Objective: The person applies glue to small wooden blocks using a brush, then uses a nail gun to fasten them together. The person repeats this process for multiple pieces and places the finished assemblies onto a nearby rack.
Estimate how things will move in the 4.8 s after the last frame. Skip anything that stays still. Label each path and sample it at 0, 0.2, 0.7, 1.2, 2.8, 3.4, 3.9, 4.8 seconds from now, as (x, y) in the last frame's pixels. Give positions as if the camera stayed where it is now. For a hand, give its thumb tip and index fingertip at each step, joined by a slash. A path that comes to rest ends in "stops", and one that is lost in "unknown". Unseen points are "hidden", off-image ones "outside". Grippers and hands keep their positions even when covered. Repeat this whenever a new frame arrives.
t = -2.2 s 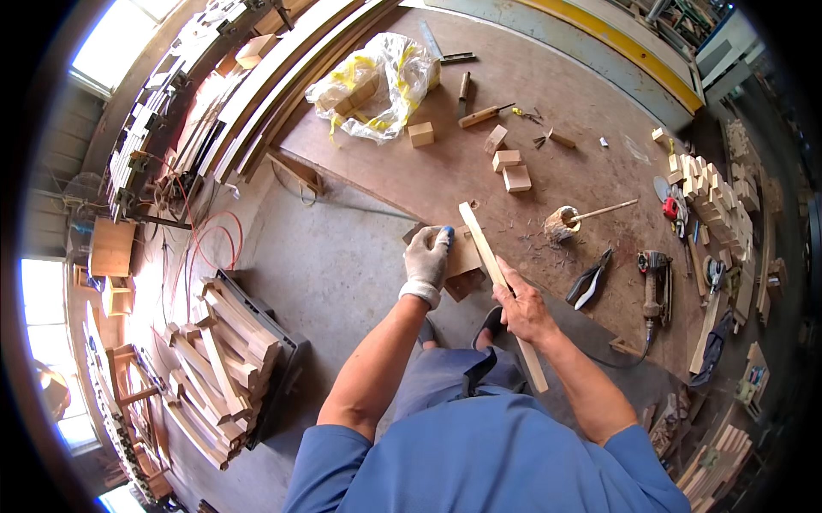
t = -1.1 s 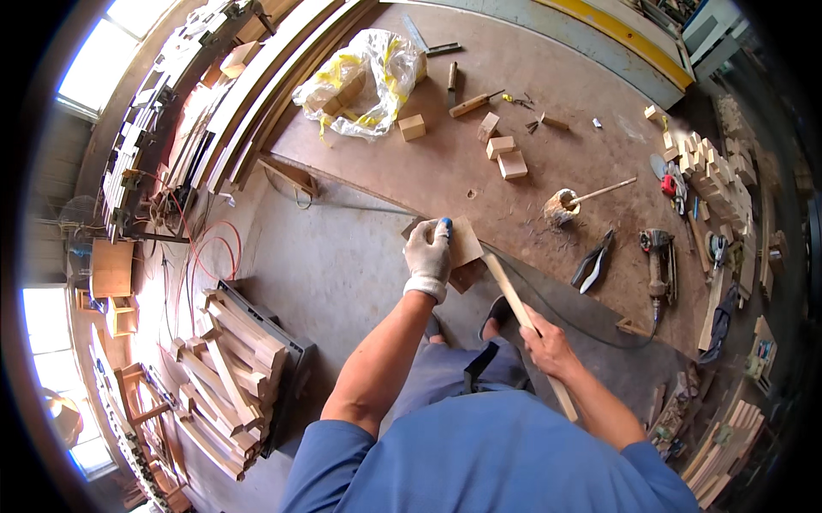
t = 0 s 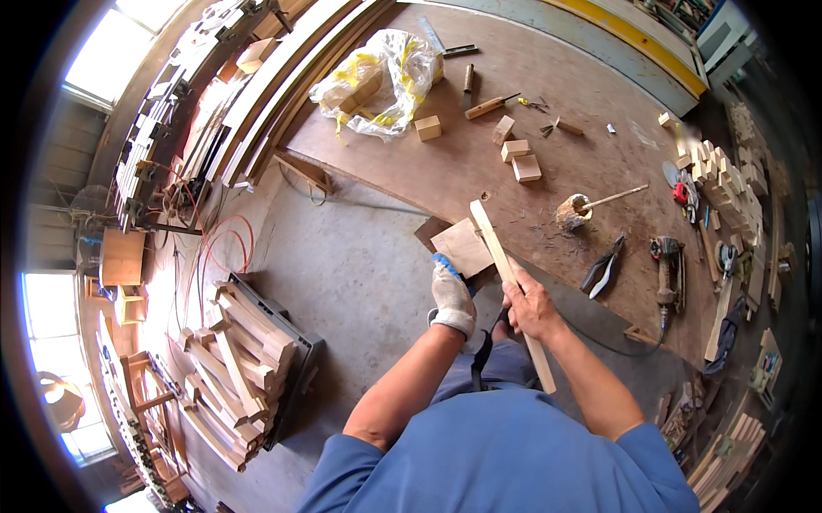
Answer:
long wooden strip: (515, 294) (526, 291) (522, 285) (524, 289) (642, 233) stops
small wooden block: (527, 168) (527, 168) (527, 168) (527, 168) (527, 168) (527, 168) (520, 169) (566, 245)
left hand: (437, 254)/(453, 248) (440, 243)/(430, 237) (444, 240)/(437, 234) (440, 241)/(438, 235) (473, 233)/(464, 213) (469, 224)/(451, 210) (455, 286)/(424, 273) (559, 254)/(553, 242)
right hand: (506, 284)/(505, 260) (515, 282)/(512, 258) (510, 277)/(506, 252) (509, 283)/(511, 258) (628, 266)/(640, 246) (557, 220)/(568, 199) (511, 182)/(526, 165) (600, 204)/(601, 206)

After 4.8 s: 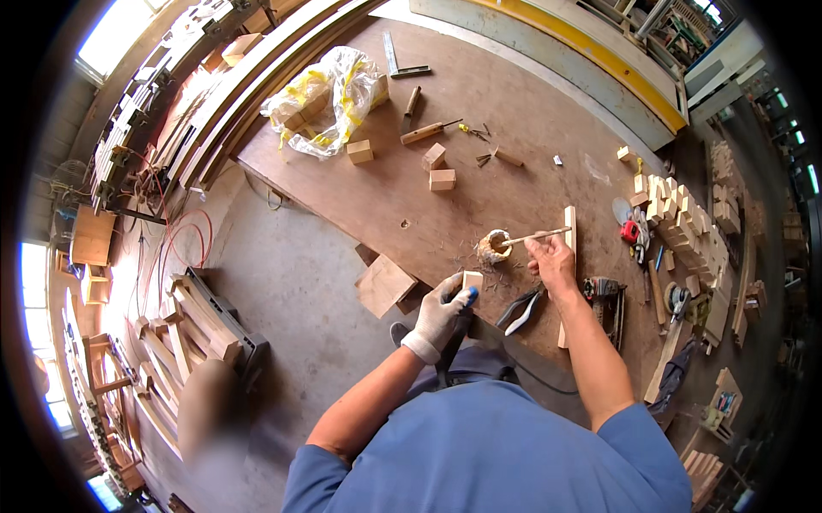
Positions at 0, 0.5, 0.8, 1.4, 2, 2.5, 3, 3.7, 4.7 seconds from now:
small wooden block: (471, 283) (471, 271) (475, 270) (476, 267) (478, 267) (484, 266) (480, 266) (477, 261) (476, 260)
wooden-handled glue brush: (533, 236) (535, 240) (534, 244) (548, 244) (562, 251) (548, 259) (549, 255) (547, 268) (538, 282)
left hand: (470, 290)/(469, 276) (456, 267)/(468, 267) (455, 263)/(474, 265) (453, 260)/(473, 260) (456, 258)/(476, 259) (462, 254)/(488, 259) (457, 256)/(483, 257) (453, 252)/(477, 253) (453, 253)/(475, 253)
right hand: (527, 240)/(531, 242) (535, 236)/(533, 239) (532, 241)/(531, 244) (556, 233)/(550, 241) (575, 240)/(566, 247) (564, 250)/(552, 256) (562, 247)/(551, 253) (559, 270)/(551, 270) (547, 285)/(538, 283)

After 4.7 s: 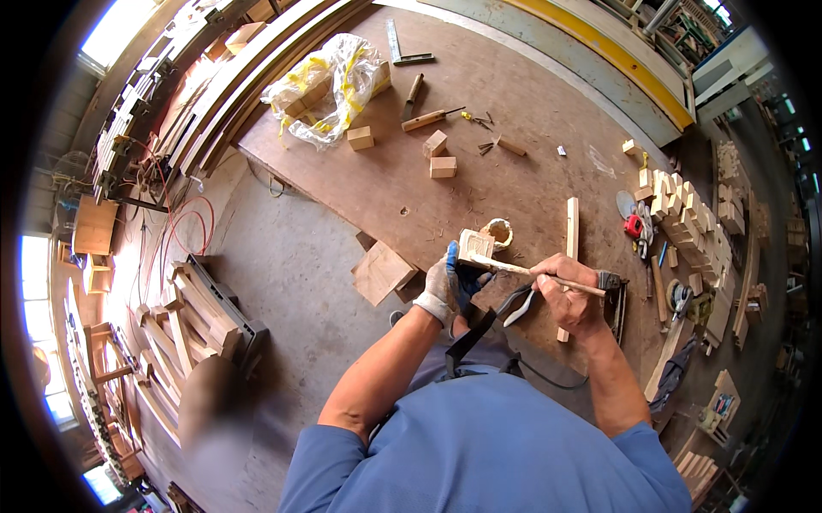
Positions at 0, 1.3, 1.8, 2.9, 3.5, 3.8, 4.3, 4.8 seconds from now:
small wooden block: (475, 249) (475, 251) (471, 249) (459, 271) (367, 289) (355, 285) (365, 280) (374, 279)
wooden-handled glue brush: (537, 273) (546, 265) (544, 270) (535, 235) stops
left hand: (453, 241)/(475, 242) (451, 243)/(475, 244) (448, 241)/(471, 242) (426, 265)/(451, 263) (376, 313)/(359, 276) (361, 305)/(347, 264) (367, 280)/(359, 268) (358, 277)/(372, 283)
right hand: (546, 276)/(538, 274) (554, 266)/(545, 264) (549, 268)/(542, 268) (518, 238)/(519, 236) (489, 310)/(494, 298) (491, 305)/(496, 294) (452, 307)/(459, 289) (398, 307)/(385, 281)

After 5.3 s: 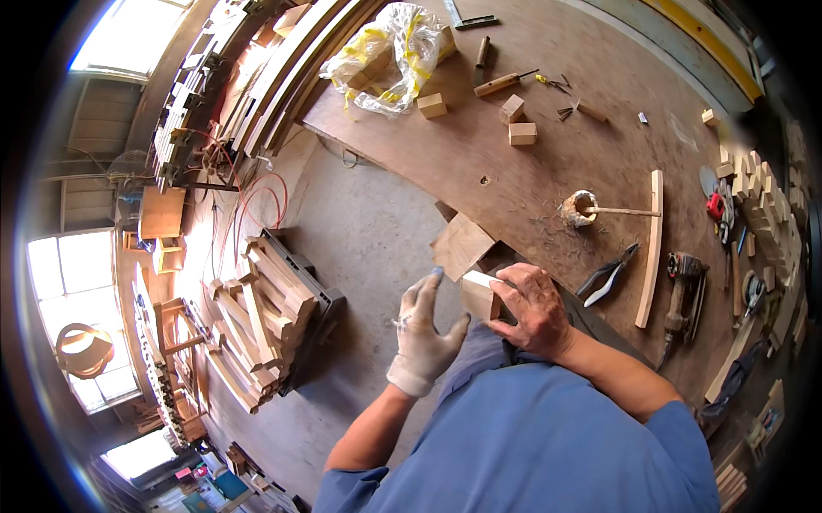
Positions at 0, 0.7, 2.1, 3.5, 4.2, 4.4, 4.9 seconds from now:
small wooden block: (483, 295) (453, 253) (459, 251) (447, 244) (457, 242) (457, 243) (455, 250)
pneumatic nail gun: (685, 289) (685, 289) (685, 289) (685, 287) (687, 295) (636, 309) (570, 274)
left hand: (463, 314)/(443, 274) (442, 266)/(464, 235) (447, 259)/(477, 238) (407, 246)/(408, 214) (447, 238)/(436, 214) (451, 239)/(441, 217) (451, 246)/(442, 226)
right hand: (494, 317)/(493, 282) (549, 293)/(556, 261) (557, 297)/(564, 265) (652, 314)/(669, 305) (667, 314)/(673, 308) (622, 319)/(628, 310) (561, 296)/(571, 283)

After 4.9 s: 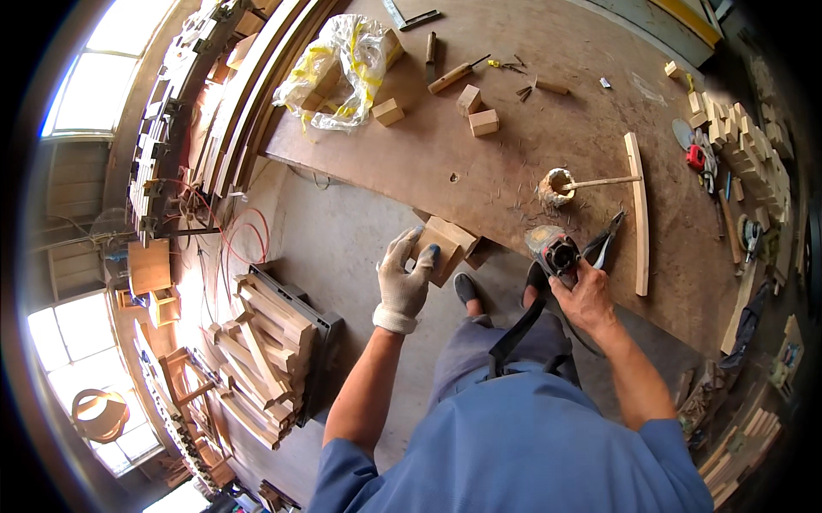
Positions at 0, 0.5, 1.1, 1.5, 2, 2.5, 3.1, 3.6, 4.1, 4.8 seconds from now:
pneumatic nail gun: (557, 258) (547, 267) (544, 276) (547, 280) (546, 285) (542, 291) (538, 291) (530, 290) (518, 286) (518, 285)
right hand: (554, 281)/(562, 265) (543, 298)/(551, 286) (541, 307)/(550, 295) (547, 313)/(549, 301) (546, 317)/(548, 302) (546, 319)/(543, 301) (543, 324)/(547, 315) (531, 318)/(526, 297) (523, 316)/(512, 304) (524, 314)/(514, 302)

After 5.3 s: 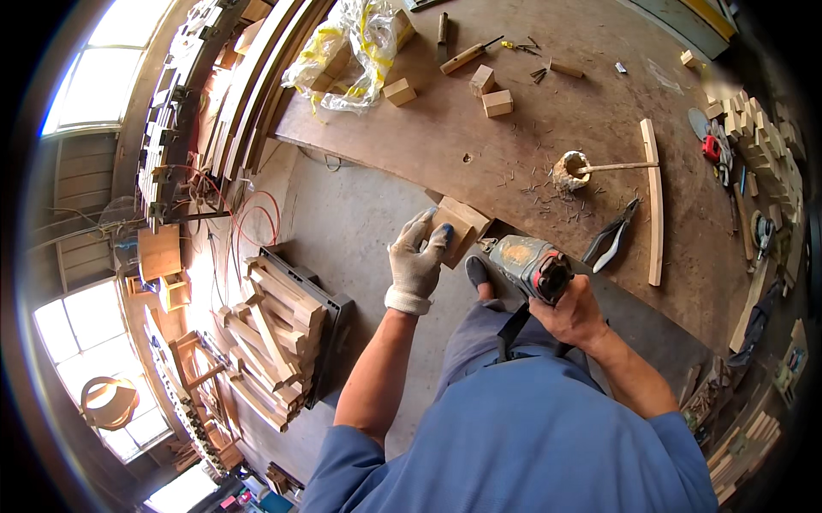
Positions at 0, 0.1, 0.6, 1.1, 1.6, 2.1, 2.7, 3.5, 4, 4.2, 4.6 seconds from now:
pneumatic nail gun: (530, 269) (530, 270) (529, 269) (525, 269) (524, 266) (521, 265) (522, 273) (512, 278) (516, 280) (523, 277) (514, 276)
right hand: (537, 299)/(525, 285) (535, 299)/(526, 285) (534, 299)/(523, 285) (530, 299)/(531, 288) (527, 298)/(529, 284) (522, 296)/(528, 283) (523, 305)/(531, 290) (517, 309)/(522, 293) (518, 310)/(522, 297) (525, 310)/(529, 298) (516, 307)/(522, 295)

